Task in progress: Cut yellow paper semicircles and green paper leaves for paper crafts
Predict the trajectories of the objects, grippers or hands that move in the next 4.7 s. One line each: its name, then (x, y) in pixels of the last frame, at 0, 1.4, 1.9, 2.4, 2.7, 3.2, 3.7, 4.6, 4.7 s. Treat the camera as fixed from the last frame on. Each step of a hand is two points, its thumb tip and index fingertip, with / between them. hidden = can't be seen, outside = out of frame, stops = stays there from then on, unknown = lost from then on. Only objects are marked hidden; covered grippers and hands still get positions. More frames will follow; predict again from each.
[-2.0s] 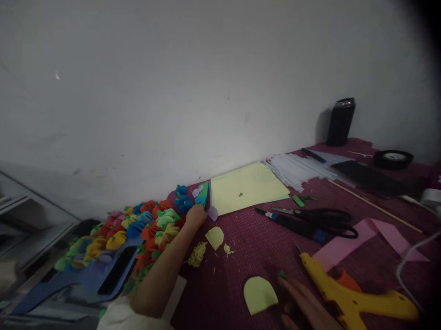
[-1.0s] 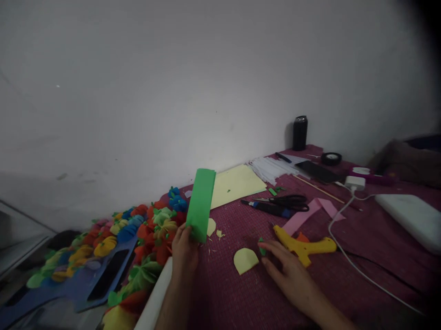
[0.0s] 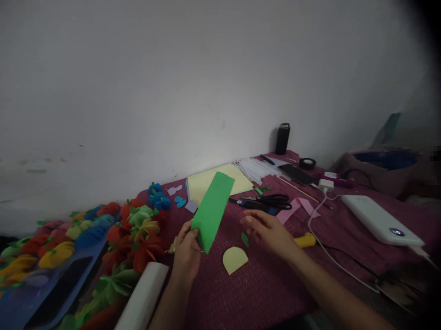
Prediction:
green paper sheet: (213, 211) (225, 255) (202, 230) (192, 227) (187, 226) (195, 227) (194, 228) (207, 235) (210, 238)
small green paper leaf: (245, 239) (245, 239) (245, 239) (245, 239) (245, 240) (245, 241) (245, 242) (230, 221) (225, 215)
left hand: (199, 229)/(196, 225) (217, 245)/(212, 227) (205, 233)/(200, 227) (191, 229)/(187, 226) (189, 228)/(183, 224) (196, 229)/(190, 223) (195, 229)/(191, 225) (206, 233)/(200, 227) (210, 235)/(205, 228)
right hand: (247, 218)/(242, 216) (239, 236)/(243, 250) (252, 223)/(248, 223) (247, 238)/(246, 236) (246, 237)/(244, 235) (247, 238)/(243, 234) (246, 240)/(242, 234) (230, 216)/(230, 219) (226, 215)/(226, 217)

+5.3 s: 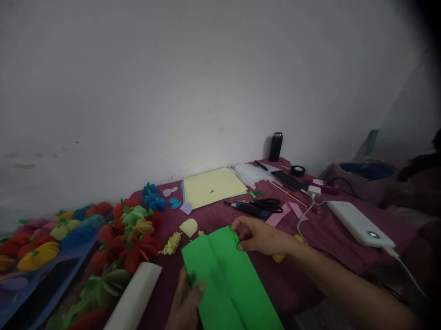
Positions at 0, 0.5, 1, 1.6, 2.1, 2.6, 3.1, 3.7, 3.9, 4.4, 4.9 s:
green paper sheet: (227, 282) (227, 283) (226, 281) (229, 278) (230, 280) (230, 276) (229, 278) (201, 254) (201, 244) (224, 291) (228, 301)
small green paper leaf: (237, 244) (228, 248) (217, 244) (219, 247) (219, 245) (220, 241) (216, 231) (220, 230) (222, 229) stops
left hand: (201, 275)/(196, 257) (218, 242)/(215, 243) (216, 251)/(214, 256) (213, 245)/(214, 249) (216, 245)/(215, 252) (212, 239)/(211, 245) (212, 247)/(212, 248) (179, 242)/(178, 243) (174, 232)/(174, 233) (190, 273)/(188, 283) (190, 281)/(192, 281)
right hand: (241, 249)/(233, 233) (233, 257)/(218, 223) (221, 251)/(209, 225) (222, 252)/(225, 251) (222, 246)/(224, 251) (221, 248)/(220, 245) (219, 233)/(225, 244) (232, 226)/(228, 232) (224, 223)/(219, 225) (243, 259)/(239, 270) (247, 265)/(242, 275)

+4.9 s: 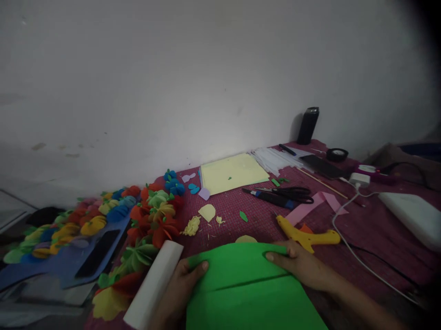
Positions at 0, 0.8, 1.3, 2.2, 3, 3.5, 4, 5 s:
green paper sheet: (246, 288) (248, 305) (254, 311) (257, 311) (275, 329) (262, 322) (269, 316) (268, 310)
left hand: (208, 263)/(210, 262) (203, 281)/(201, 284) (204, 287)/(204, 287) (205, 288)/(208, 288) (193, 273)/(208, 285) (257, 288)/(243, 306) (253, 286)/(244, 302) (253, 280)/(240, 299)
right hand: (267, 257)/(262, 265) (280, 274)/(270, 273) (286, 275)/(275, 276) (286, 271)/(276, 274) (297, 292)/(281, 296) (280, 289)/(259, 262) (270, 271)/(273, 272) (271, 260)/(272, 269)

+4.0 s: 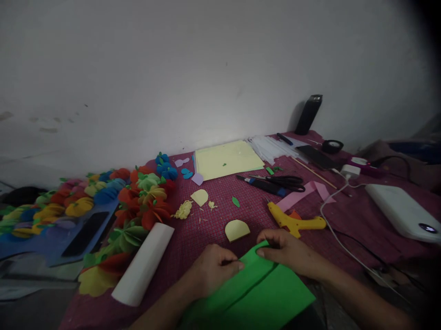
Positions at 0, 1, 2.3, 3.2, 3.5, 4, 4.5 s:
green paper sheet: (254, 291) (254, 286) (241, 285) (241, 285) (243, 285) (247, 283) (242, 284)
left hand: (241, 265)/(231, 280) (241, 261)/(227, 277) (208, 251)/(215, 242) (194, 263)/(207, 248) (195, 272)/(205, 255) (262, 305)/(244, 248) (231, 302)/(217, 251)
right hand: (257, 253)/(260, 253) (260, 243)/(259, 250) (268, 256)/(264, 242) (255, 252)/(246, 255) (255, 254)/(246, 254) (256, 252)/(247, 253) (262, 258)/(248, 249)

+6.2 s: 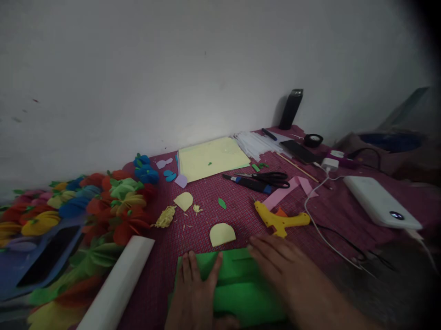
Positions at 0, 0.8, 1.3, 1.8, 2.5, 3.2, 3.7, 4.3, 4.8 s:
green paper sheet: (234, 288) (234, 287) (229, 295) (217, 284) (206, 274) (204, 268) (207, 270) stops
small green paper leaf: (222, 203) (222, 203) (222, 203) (222, 203) (222, 203) (219, 202) (194, 227) (189, 230) (189, 228)
yellow paper semicircle stack: (222, 234) (222, 234) (222, 234) (223, 237) (226, 193) (214, 190) stops
left hand: (230, 326)/(216, 258) (222, 322)/(206, 256) (216, 312)/(226, 290) (196, 311)/(204, 295) (189, 279)/(202, 265) (222, 304)/(222, 252) (221, 305)/(223, 257) (216, 281)/(208, 245) (216, 280)/(208, 242)
right hand: (259, 272)/(244, 254) (279, 327)/(260, 253) (256, 243)/(244, 230) (227, 245)/(220, 223) (227, 194)/(223, 193) (221, 204)/(220, 202) (200, 226)/(194, 224) (193, 231)/(191, 229) (192, 225)/(192, 227)

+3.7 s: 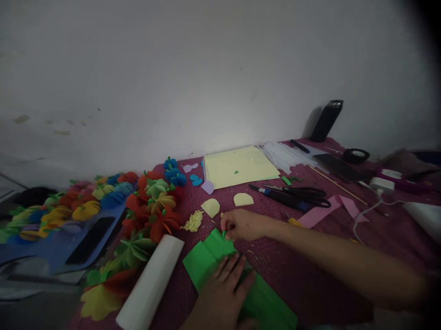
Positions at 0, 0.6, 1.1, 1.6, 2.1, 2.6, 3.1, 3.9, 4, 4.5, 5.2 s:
green paper sheet: (238, 284) (239, 284) (238, 282) (235, 278) (236, 279) (236, 279) (234, 276) (232, 280) (233, 281) (240, 289) (240, 295)
left hand: (254, 328)/(256, 274) (250, 299)/(238, 256) (248, 298)/(238, 253) (247, 298)/(237, 253) (248, 295)/(237, 256) (248, 296)/(236, 257) (232, 272)/(227, 250) (217, 263)/(226, 242) (217, 263)/(226, 242) (211, 257)/(219, 236) (208, 251)/(217, 232)
right hand: (230, 235)/(223, 232) (221, 238)/(219, 236) (221, 232)/(220, 235) (237, 246)/(224, 243) (236, 249)/(226, 244) (236, 245)/(225, 242) (234, 248)/(225, 243) (253, 275)/(242, 268) (261, 282)/(249, 276) (243, 247)/(237, 245) (235, 228)/(237, 231)

